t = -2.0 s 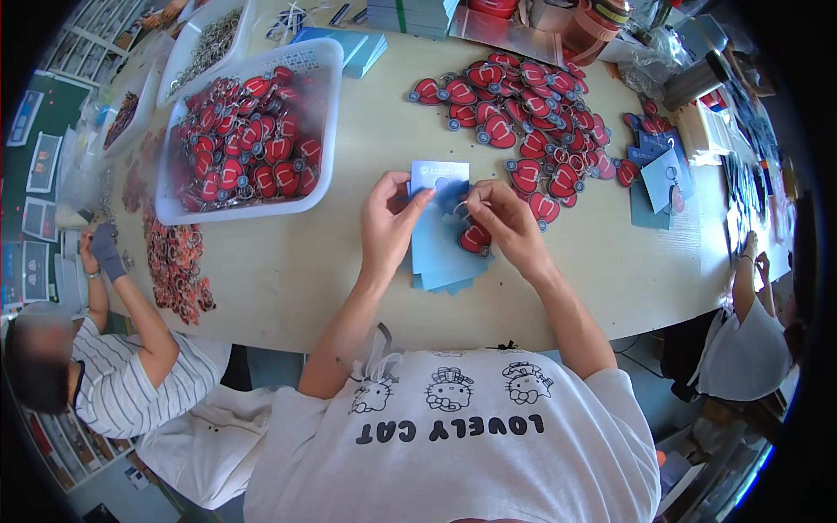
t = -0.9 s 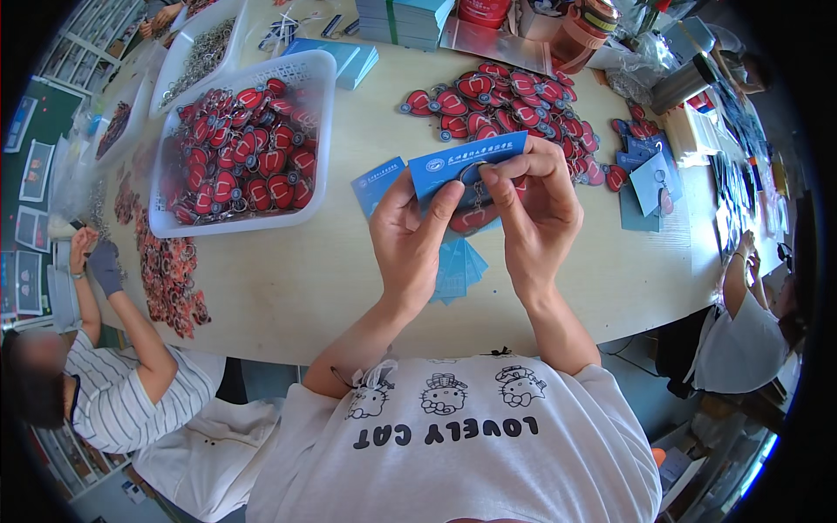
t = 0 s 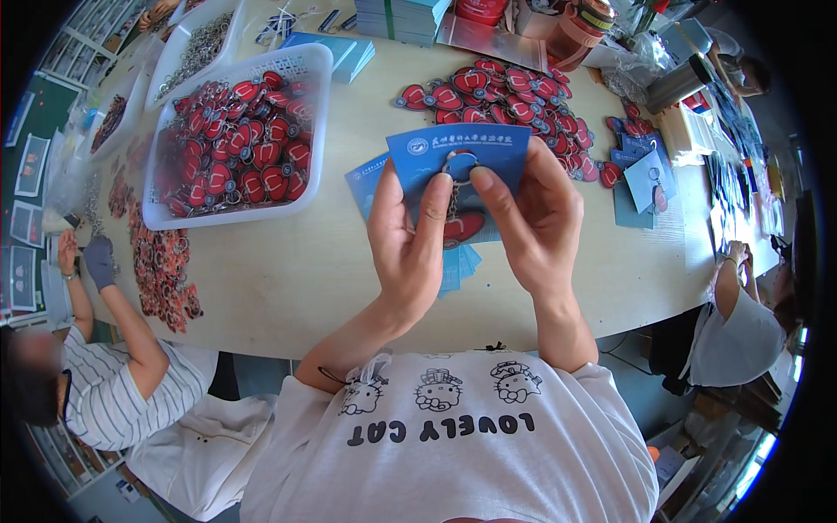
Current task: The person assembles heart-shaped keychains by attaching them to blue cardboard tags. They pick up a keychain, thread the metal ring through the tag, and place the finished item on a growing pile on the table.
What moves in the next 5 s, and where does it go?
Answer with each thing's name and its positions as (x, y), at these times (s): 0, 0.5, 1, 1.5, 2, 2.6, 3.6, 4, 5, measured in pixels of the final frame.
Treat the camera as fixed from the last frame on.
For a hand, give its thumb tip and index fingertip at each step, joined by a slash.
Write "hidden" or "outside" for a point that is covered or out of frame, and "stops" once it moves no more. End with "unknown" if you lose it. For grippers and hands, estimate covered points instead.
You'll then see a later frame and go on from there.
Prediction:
blue cardboard tag: (460, 180) (663, 185) (651, 187) stops
red heart keychain: (459, 224) (642, 182) (645, 162) stops
blue cardboard tag: (371, 187) (371, 187) (413, 187) (407, 185) (423, 194) (435, 173) (461, 165) (476, 162) (470, 184)
red heart keychain: hidden (552, 183) (543, 172) (512, 178) (446, 216) (459, 202) (471, 214) (469, 208) (463, 235)
left hand: (441, 180)/(442, 148) (397, 205)/(343, 180) (410, 191)/(350, 150) (412, 197)/(366, 148) (419, 209)/(388, 167) (410, 173)/(404, 156) (450, 180)/(444, 165) (454, 185)/(452, 160) (448, 174)/(444, 151)
right hand: (477, 174)/(482, 150) (671, 176)/(687, 170) (542, 164)/(551, 156) (554, 157)/(541, 153) (479, 190)/(467, 188) (486, 174)/(484, 173) (468, 180)/(481, 166) (482, 180)/(492, 173) (472, 179)/(491, 137)

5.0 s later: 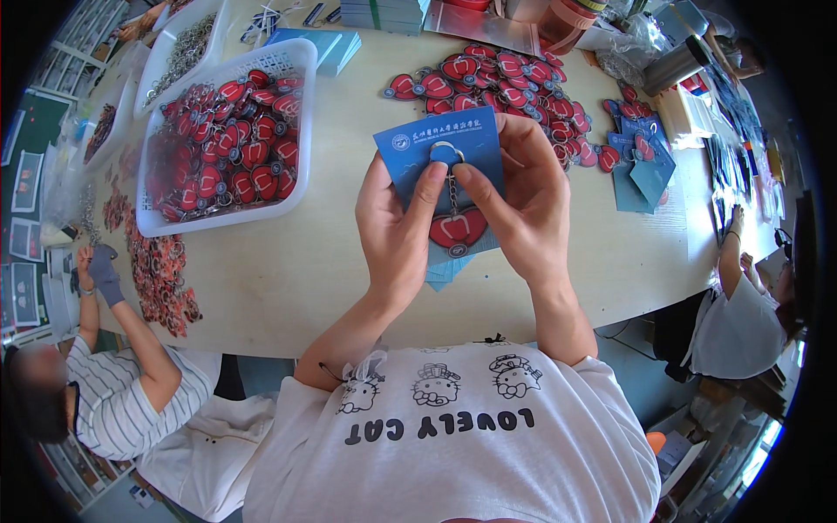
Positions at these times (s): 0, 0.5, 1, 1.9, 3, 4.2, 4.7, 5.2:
blue cardboard tag: (446, 183) (464, 187) (460, 194) (440, 176) (619, 180) (647, 166) stops
red heart keychain: (456, 228) (469, 227) (471, 236) (457, 220) (579, 187) hidden hidden hidden
blue cardboard tag: (442, 267) (442, 267) (442, 267) (442, 267) (442, 267) (433, 197) (425, 206) (433, 218)
red heart keychain: hidden hidden hidden hidden hidden (587, 157) (528, 156) (499, 150)
left hand: (437, 166)/(432, 142) (459, 177)/(452, 157) (456, 176)/(446, 151) (428, 171)/(421, 151) (414, 195)/(391, 177) (422, 177)/(416, 168) (420, 182)/(421, 164) (419, 181)/(422, 180)
right hand: (462, 170)/(481, 125) (478, 169)/(492, 138) (488, 166)/(512, 113) (473, 187)/(476, 157) (625, 180)/(620, 173) (609, 143)/(606, 130) (580, 132)/(572, 131) (546, 140)/(547, 128)

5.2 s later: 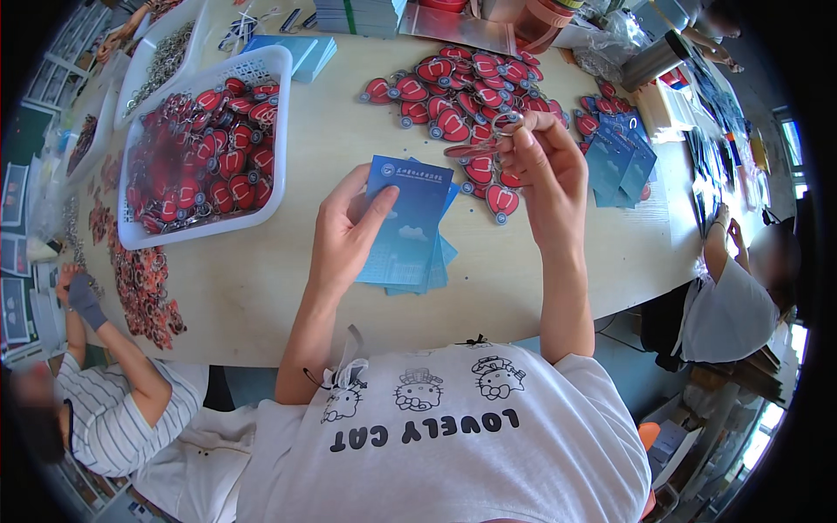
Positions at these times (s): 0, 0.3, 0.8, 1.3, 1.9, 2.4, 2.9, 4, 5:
blue cardboard tag: (404, 222) (400, 219) (426, 235) (430, 170) (406, 199) (412, 195) (415, 191) (624, 156) (624, 156)
red heart keychain: (472, 150) (489, 167) (501, 169) (484, 174) (436, 212) (435, 225) (423, 223) hidden hidden
blue cardboard tag: (445, 203) (445, 203) (445, 203) (445, 203) (445, 203) (445, 203) (445, 203) (420, 206) (402, 186)
left hand: (394, 185)/(397, 184) (382, 180)/(381, 174) (424, 186)/(418, 181) (411, 178)/(405, 170) (372, 164)/(378, 154) (408, 176)/(404, 149) (396, 171)/(401, 153) (427, 216)/(389, 169) (388, 161)/(395, 153)
right hand: (520, 139)/(521, 127) (509, 156)/(521, 153) (487, 195)/(478, 198) (440, 187)/(459, 156) (434, 168)/(444, 154) (425, 174)/(438, 162) (431, 164)/(442, 133) (580, 164)/(594, 149) (541, 158)/(546, 154)

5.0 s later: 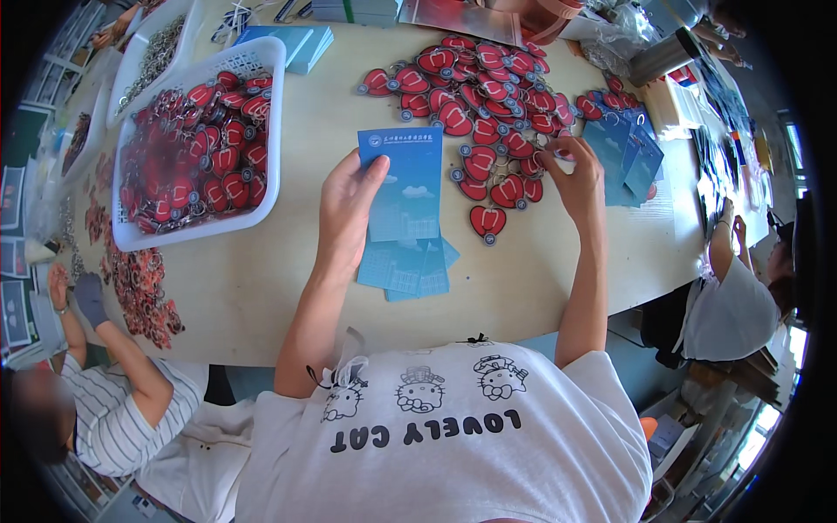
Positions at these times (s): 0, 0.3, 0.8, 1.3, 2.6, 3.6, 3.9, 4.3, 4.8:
blue cardboard tag: (403, 184) (398, 177) (403, 169) (421, 205) (507, 179) (622, 147) stops
red heart keychain: (532, 165) (532, 169) (504, 176) (471, 167) (485, 207) (637, 131) stops
blue cardboard tag: (390, 260) (390, 260) (390, 260) (390, 260) (390, 260) (395, 206) (391, 201) (398, 197) (394, 189)
left hand: (388, 157)/(396, 149) (375, 157)/(383, 145) (384, 153)/(389, 143) (435, 180)/(430, 168) (417, 187)/(400, 155) (385, 160)/(387, 158) (376, 153)/(375, 155) (349, 151)/(361, 150) (359, 149)/(370, 153)
right hand: (547, 154)/(552, 149) (553, 150)/(556, 148) (549, 147)/(542, 135) (452, 177)/(445, 148) (539, 166)/(556, 128) (564, 147)/(571, 140) (572, 142)/(572, 128) (554, 192)/(558, 181) (570, 173)/(573, 166)

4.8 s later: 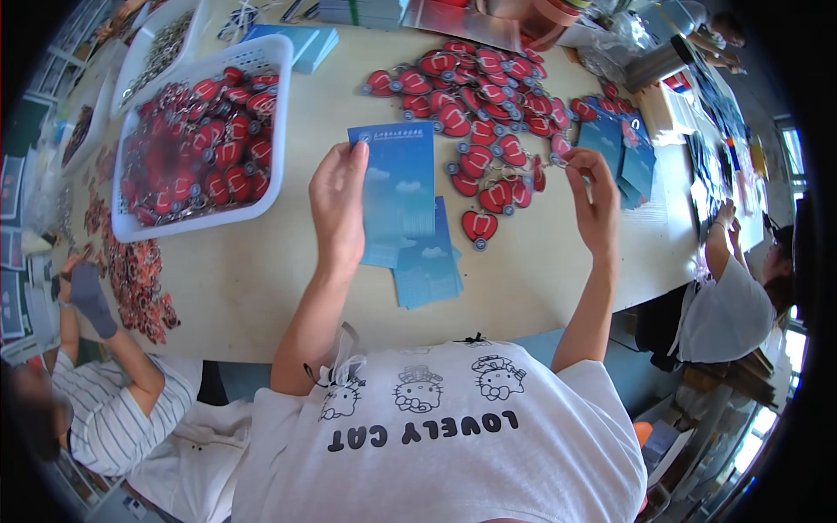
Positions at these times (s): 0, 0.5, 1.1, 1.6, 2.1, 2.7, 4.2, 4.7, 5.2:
blue cardboard tag: (396, 182) (403, 174) (399, 170) (620, 160) (616, 158) (616, 158) hidden hidden hidden
red heart keychain: (539, 174) (423, 197) (410, 209) (596, 130) (586, 122) (586, 122) hidden hidden hidden
blue cardboard tag: (382, 250) (382, 250) (382, 250) (382, 250) (388, 207) (387, 169) (619, 154) stops
red heart keychain: hidden hidden hidden (519, 192) (516, 195) (461, 168) (596, 135) (597, 127) (597, 127)
blue cardboard tag: (426, 255) (426, 255) (426, 255) (426, 255) (426, 255) (426, 255) (426, 255) (426, 255) (408, 241)
left hand: (362, 145)/(372, 150) (396, 161)/(394, 149) (396, 160)/(386, 134) (397, 211)/(350, 176) (403, 219)/(359, 156) (380, 150)/(376, 146) (417, 212)/(371, 183) (408, 231)/(388, 197) (398, 197)/(386, 191)
right hand: (565, 173)/(568, 167) (431, 153)/(436, 151) (419, 159)/(430, 140) (629, 141)/(656, 140) (506, 180)/(515, 177) (510, 165)/(511, 165) (631, 148)/(654, 147) (528, 173)/(540, 163) (529, 165)/(540, 155)

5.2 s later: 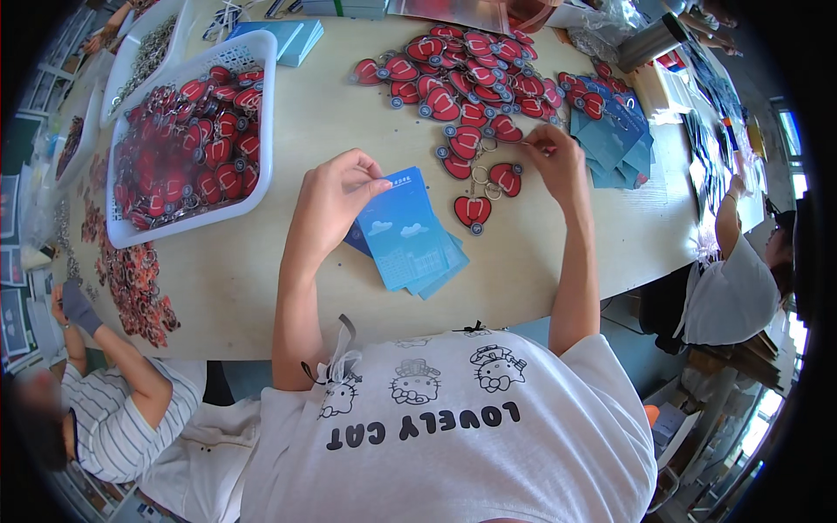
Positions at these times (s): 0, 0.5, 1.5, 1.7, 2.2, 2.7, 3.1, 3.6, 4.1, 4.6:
blue cardboard tag: (402, 229) (394, 219) (403, 153) (399, 147) (385, 173) (415, 184) (430, 182) (596, 128) stops
red heart keychain: (545, 148) (463, 208) (412, 195) (411, 183) (396, 209) (420, 222) (431, 221) hidden hidden hidden
blue cardboard tag: (435, 261) (435, 261) (435, 261) (435, 261) (435, 261) (435, 261) (435, 261) (427, 205) (418, 205) (411, 211)
red heart keychain: (506, 179) (506, 179) (506, 179) (506, 179) (506, 179) (506, 179) (506, 179) (506, 179) (494, 195) (460, 219)
left hand: (390, 185)/(377, 180) (397, 151)/(389, 141) (408, 156)/(405, 137) (404, 157)/(403, 134) (387, 160)/(387, 137) (411, 162)/(414, 142) (426, 163)/(425, 139) (425, 230)/(384, 163) (404, 200)/(375, 153) (380, 180)/(354, 150)
right hand: (524, 148)/(534, 137) (459, 185)/(453, 166) (423, 143)/(437, 135) (421, 148)/(441, 131) (417, 155)/(410, 139) (428, 169)/(428, 140) (456, 160)/(455, 136) (521, 153)/(528, 134) (483, 189)/(488, 180) (435, 215)/(446, 206)

